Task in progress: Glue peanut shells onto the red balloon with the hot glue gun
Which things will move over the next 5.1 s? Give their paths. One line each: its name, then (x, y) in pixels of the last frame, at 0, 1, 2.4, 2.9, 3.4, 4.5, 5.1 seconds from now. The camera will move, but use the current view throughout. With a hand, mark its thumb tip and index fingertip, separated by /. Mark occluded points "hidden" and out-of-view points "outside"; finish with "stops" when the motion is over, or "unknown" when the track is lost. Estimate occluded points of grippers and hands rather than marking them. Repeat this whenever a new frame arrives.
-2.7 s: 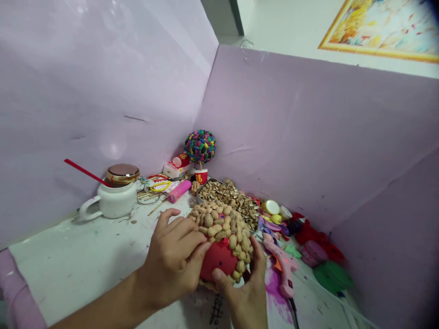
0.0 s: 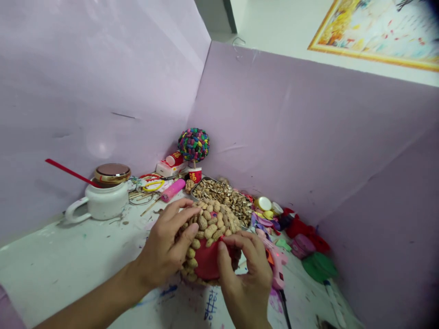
red balloon covered in peanut shells: (208, 241) (210, 238) hidden hidden (177, 207) (175, 208) (180, 206)
right hand: (226, 245)/(223, 244) (238, 233)/(246, 220) (213, 205)/(216, 195) (241, 232)/(236, 234) (233, 232)/(227, 232) (240, 231)/(233, 234) (247, 252)/(240, 248)

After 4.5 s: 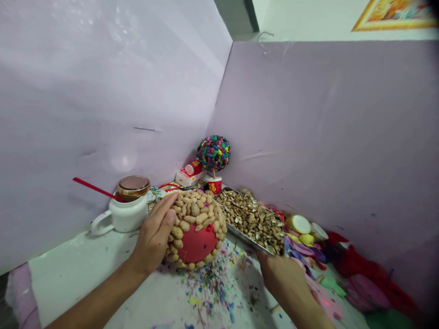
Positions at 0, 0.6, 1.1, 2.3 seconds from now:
small brown peanut shell piece: hidden (284, 305) (264, 317) (264, 310)
left hand: (174, 210)/(179, 193) (254, 298)/(254, 317) (272, 322)/outside (262, 311)/(255, 312)
right hand: (272, 263)/(262, 264) (289, 314)/(276, 297) (270, 326)/(257, 311) (343, 319)/(337, 312)

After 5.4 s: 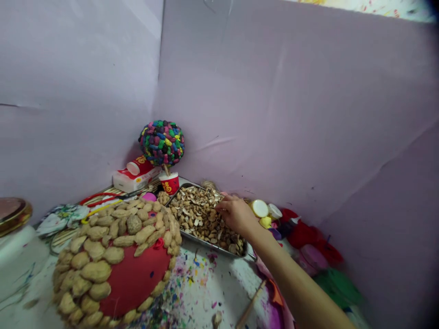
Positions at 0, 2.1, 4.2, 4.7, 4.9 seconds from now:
right hand: (223, 211)/(213, 209) (245, 211)/(245, 207) (236, 232)/(227, 232) (238, 233)/(229, 232) (238, 230)/(231, 230)

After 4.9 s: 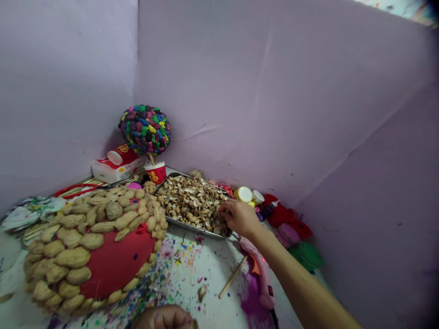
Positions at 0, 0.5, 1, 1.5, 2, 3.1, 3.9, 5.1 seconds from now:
red balloon covered in peanut shells: (96, 249) (96, 249) (96, 249) (96, 249) (92, 256) (98, 252) (103, 245) (70, 245)
small brown peanut shell piece: hidden (207, 270) (184, 286) (159, 323) hidden hidden hidden outside
pale peanut shell half: hidden (228, 243) (191, 307) (175, 323) (107, 251) (106, 245) hidden hidden
right hand: (224, 214)/(218, 215) (230, 244)/(222, 238) (191, 317)/(192, 301) outside/(175, 311) (108, 266)/(108, 252) (108, 252)/(115, 244) (204, 220)/(207, 218) (157, 250)/(152, 242)

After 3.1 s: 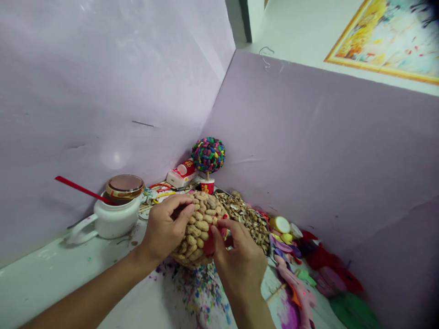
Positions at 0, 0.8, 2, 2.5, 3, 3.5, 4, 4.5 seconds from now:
red balloon covered in peanut shells: (198, 228) (197, 226) (173, 221) (180, 226) (188, 231) (197, 238) (197, 240) (199, 242)
small brown peanut shell piece: hidden hidden (159, 190) (167, 200) (177, 212) (189, 228) hidden hidden
left hand: (191, 205)/(195, 204) (189, 202)/(191, 198) (160, 194)/(156, 188) unknown
right hand: (217, 227)/(217, 224) (257, 231)/(257, 231) (216, 244)/(211, 238) (217, 246)/(214, 238) (229, 234)/(225, 231) (218, 242)/(224, 230) (217, 254)/(224, 240) (219, 255)/(224, 242)

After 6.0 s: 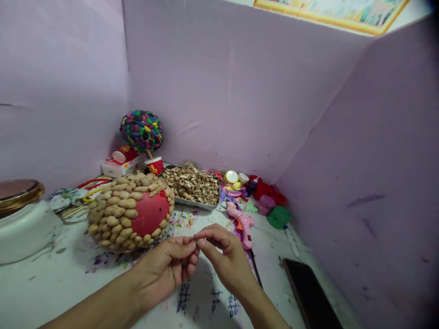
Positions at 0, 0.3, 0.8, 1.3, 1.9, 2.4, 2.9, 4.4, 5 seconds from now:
pink hot glue gun: (241, 222) (241, 222) (243, 216) (245, 220) (234, 224) (227, 226) (244, 243) (236, 249) (237, 248)
small brown peanut shell piece: (195, 240) (211, 238) (217, 229) (212, 238) (213, 251) (207, 250) (196, 239) stops
left hand: (197, 249)/(197, 243) (209, 244)/(209, 241) (218, 233)/(217, 232) (209, 238)/(211, 240) (212, 250)/(213, 252) (204, 253)/(203, 255) (194, 241)/(195, 243) (194, 245)/(194, 246) (195, 247)/(195, 248)
right hand: (198, 240)/(192, 240) (237, 225)/(233, 229) (248, 229)/(249, 232) (224, 236)/(227, 230) (214, 241)/(219, 241) (211, 245)/(214, 242) (243, 264)/(237, 255) (242, 265)/(234, 268) (242, 264)/(233, 266)

